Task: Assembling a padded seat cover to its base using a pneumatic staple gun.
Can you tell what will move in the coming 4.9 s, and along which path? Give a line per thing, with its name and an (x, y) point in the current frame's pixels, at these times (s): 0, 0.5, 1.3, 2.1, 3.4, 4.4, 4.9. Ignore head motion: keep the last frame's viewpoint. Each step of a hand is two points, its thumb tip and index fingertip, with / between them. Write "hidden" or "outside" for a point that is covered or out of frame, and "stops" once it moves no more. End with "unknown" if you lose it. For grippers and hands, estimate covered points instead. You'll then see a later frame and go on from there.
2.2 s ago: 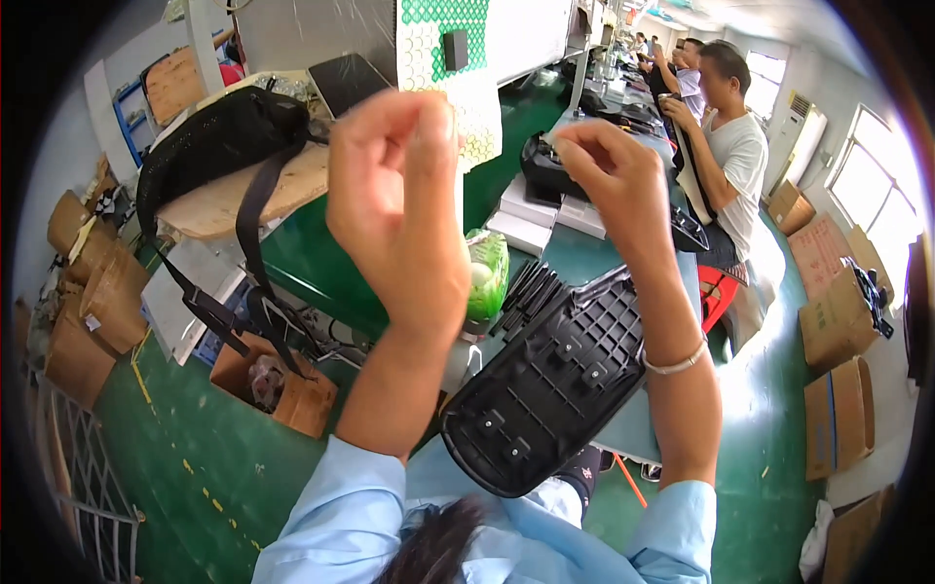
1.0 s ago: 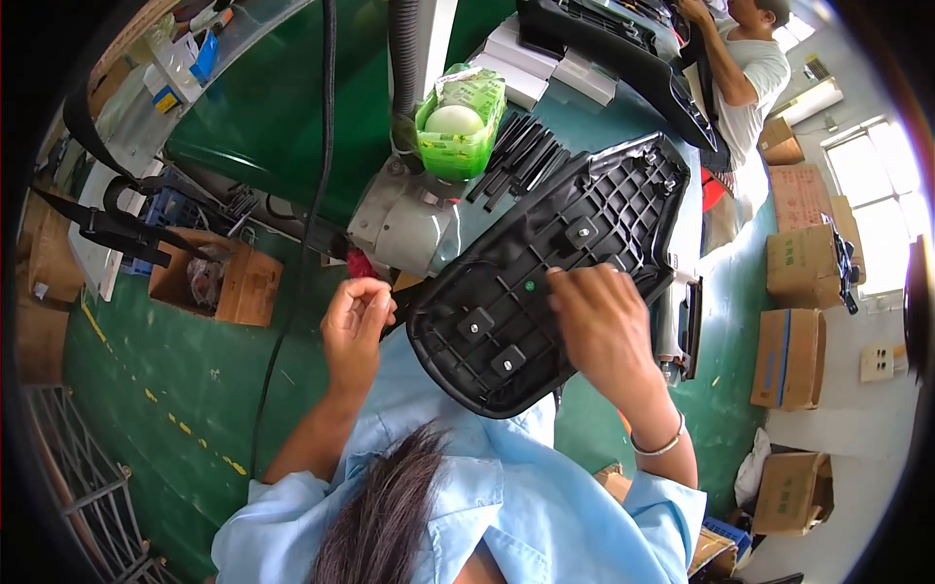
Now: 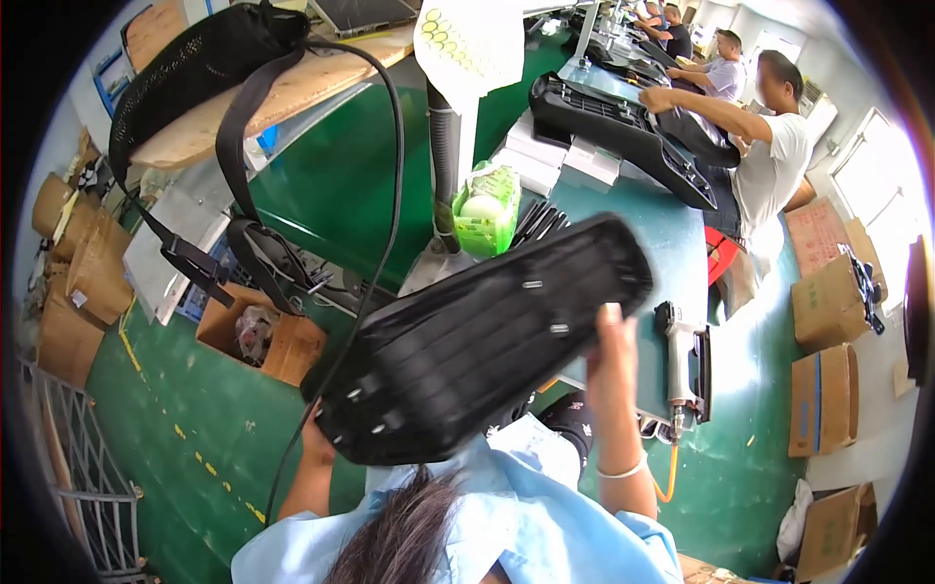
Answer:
black padded seat with ribbed base: (475, 343) (306, 295) (546, 96) stops
black padded seat with ribbed base: (617, 131) (617, 131) (617, 131) (617, 129) (545, 308) (608, 338) (615, 325)
left hand: (320, 397)/(343, 382) (264, 413)/(275, 396) (393, 363)/(396, 363) (512, 339)/(508, 335) (463, 148)/(579, 177) (649, 196)/(696, 286) (651, 214)/(708, 275)
right hand: (605, 309)/(607, 288) (410, 333)/(409, 307) (613, 348)/(606, 338) (639, 158)/(647, 142) (504, 479)/(525, 464) (674, 342)/(686, 335) (704, 329)/(689, 324)

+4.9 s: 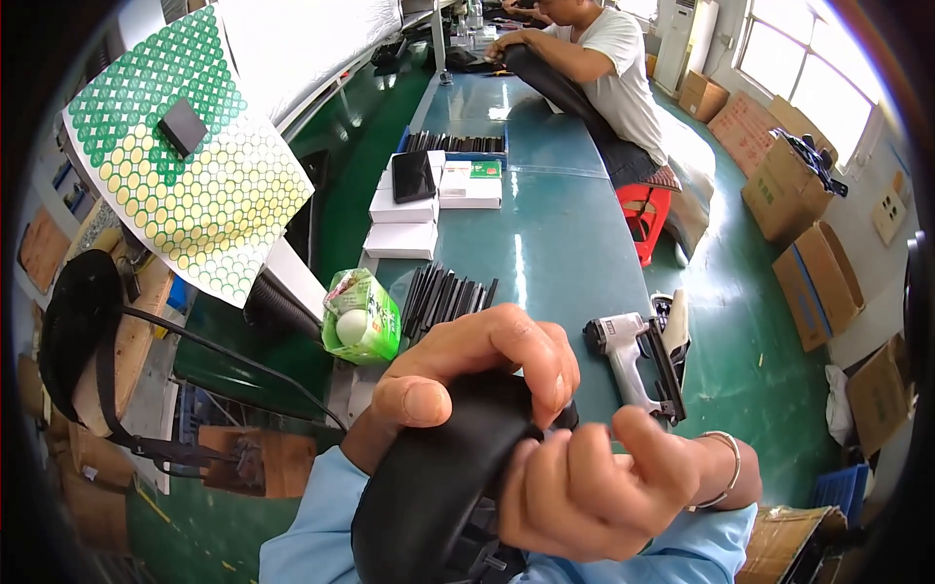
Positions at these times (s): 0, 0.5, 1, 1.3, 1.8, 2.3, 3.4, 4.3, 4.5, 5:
black padded seat with ribbed base: (446, 482) (484, 468) (565, 458) (553, 465) (559, 463) (530, 498) (524, 461) (505, 471) (517, 464) (501, 484)
left hand: (390, 413)/(540, 403) (440, 481)/(484, 462) (418, 434)/(480, 452) (398, 420)/(482, 441) (416, 408)/(482, 448) (392, 437)/(490, 453) (379, 464)/(464, 470) (390, 398)/(509, 460) (384, 384)/(504, 457) (413, 376)/(492, 457)
right hand: (570, 441)/(539, 452) (546, 448)/(554, 445) (537, 445)/(556, 441) (546, 438)/(535, 450) (554, 429)/(555, 434) (578, 457)/(591, 455) (544, 472)/(552, 464) (528, 490)/(544, 492) (533, 484)/(546, 486) (519, 497)/(528, 491)

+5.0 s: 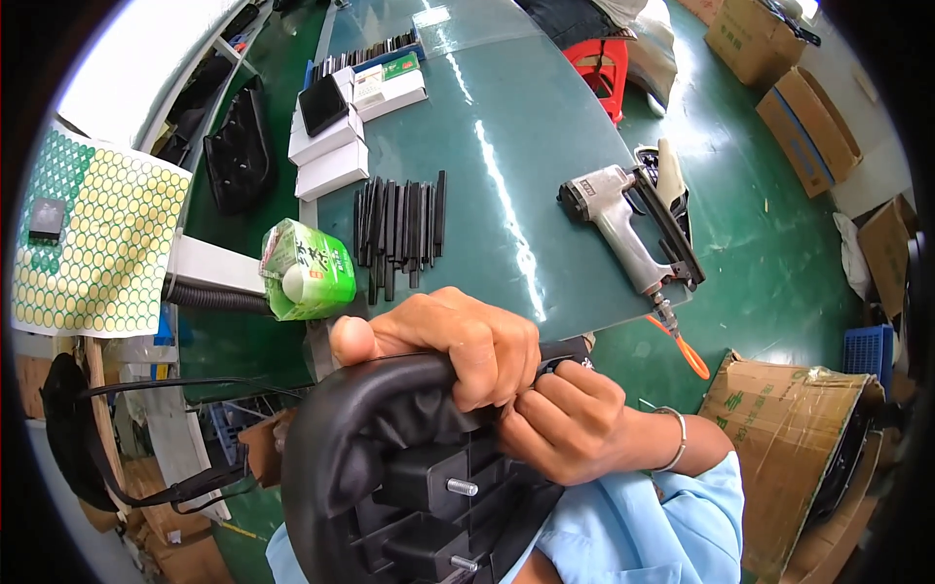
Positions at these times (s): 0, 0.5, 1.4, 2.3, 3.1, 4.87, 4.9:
black padded seat with ribbed base: (413, 474) (417, 468) (401, 453) (453, 474) (454, 292) (459, 221) (462, 213)
left hand: (307, 333)/(458, 395) (333, 338)/(447, 388) (153, 551)/(261, 493) (332, 461)/(485, 353) unknown
right hand: (524, 421)/(530, 415) (548, 355)/(541, 327) (539, 320)/(543, 299) (501, 354)/(524, 356) (565, 176)/(567, 211) (485, 166)/(511, 72) (483, 154)/(505, 67)

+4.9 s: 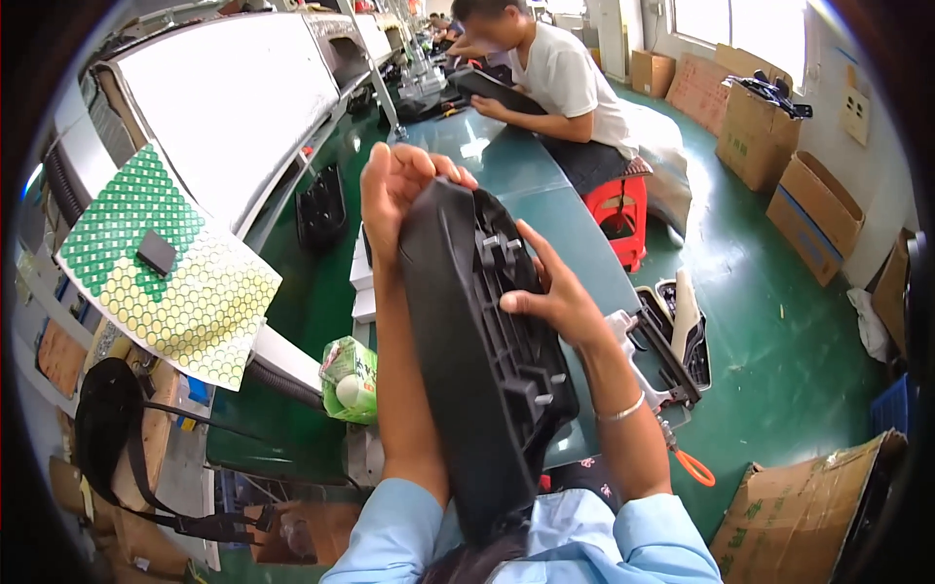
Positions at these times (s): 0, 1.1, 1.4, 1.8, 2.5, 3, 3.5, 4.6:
black padded seat with ribbed base: (482, 358) (484, 329) (482, 326) (481, 335) (480, 336) (482, 349) (482, 354) (487, 360)
left hand: (383, 151)/(431, 178) (435, 167)/(468, 180) (436, 177)/(470, 198) (459, 173)/(468, 216) (433, 176)/(467, 220) (468, 178)/(458, 230) (456, 186)/(461, 227) (503, 226)/(476, 236)
right hand: (500, 311)/(520, 233) (513, 219)/(497, 188) (506, 249)/(490, 225) (496, 249)/(481, 221) (503, 268)/(485, 243) (494, 246)/(474, 251) (499, 254)/(510, 278) (514, 296)/(523, 338)

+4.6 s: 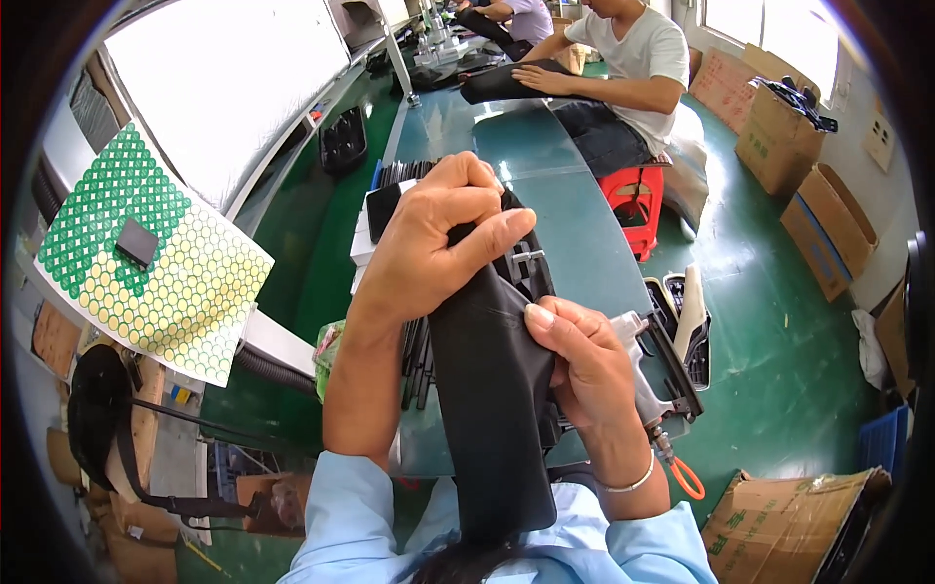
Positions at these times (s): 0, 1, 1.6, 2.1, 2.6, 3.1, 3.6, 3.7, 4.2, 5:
black padded seat with ribbed base: (494, 372) (503, 369) (493, 370) (435, 362) (529, 392) (539, 412) (547, 428) (547, 428) (530, 430) (515, 439)
silver pneumatic staple gun: (650, 368) (650, 368) (650, 368) (650, 368) (672, 379) (757, 450) (695, 438) (688, 434) (666, 454) (598, 512)
left hand: (525, 222)/(493, 228) (553, 277)/(511, 287) (340, 331)/(371, 280) (344, 405)/(383, 361) (485, 332)/(501, 267) (559, 365)/(584, 305) (551, 419)/(588, 334) (550, 416)/(587, 332) (557, 414)/(589, 333) (574, 416)/(599, 330)
right hand: (530, 303)/(535, 349) (508, 349)/(515, 357) (622, 383)/(563, 336) (574, 377)/(583, 331) (655, 378)/(670, 343) (741, 462)/(738, 459) (681, 460)/(693, 450) (677, 454)/(690, 445) (665, 478)/(666, 474) (600, 535)/(609, 522)

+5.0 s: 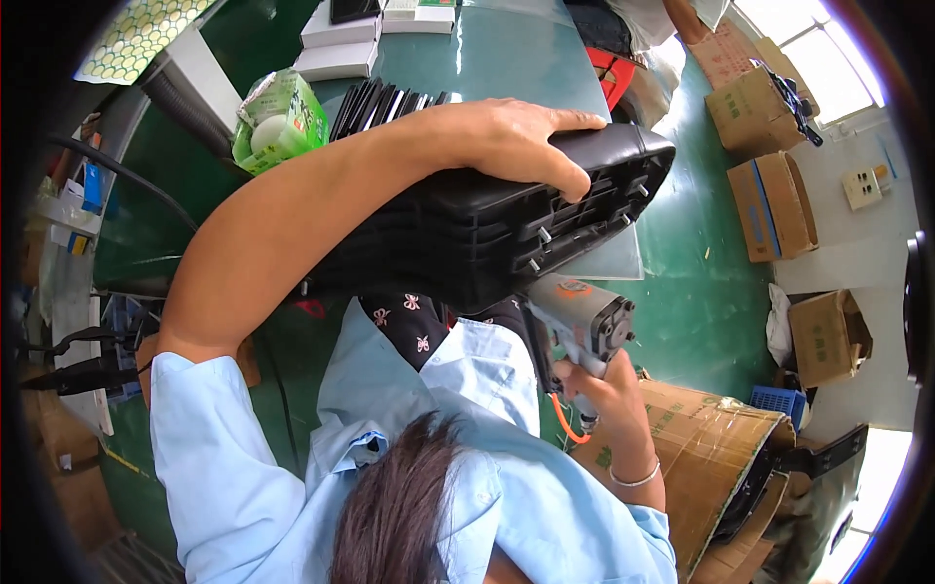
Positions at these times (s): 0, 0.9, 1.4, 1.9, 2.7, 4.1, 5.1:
black padded seat with ribbed base: (475, 226) (545, 236) (527, 232) (515, 249) (530, 195) (585, 155) (564, 136)
silver pneumatic staple gun: (577, 328) (645, 328) (630, 333) (596, 328) (619, 349) (607, 348) (583, 332)
left hand: (566, 196)/(590, 128) (672, 181)/(658, 121) (604, 242)/(635, 140) (574, 209)/(628, 152) (582, 132)/(612, 75) (605, 77)/(613, 18) (538, 67)/outside
right hand: (559, 371)/(565, 359) (623, 360)/(627, 336) (599, 355)/(604, 352) (571, 359)/(578, 337) (580, 394)/(591, 371) (575, 383)/(584, 358) (559, 369)/(556, 347)

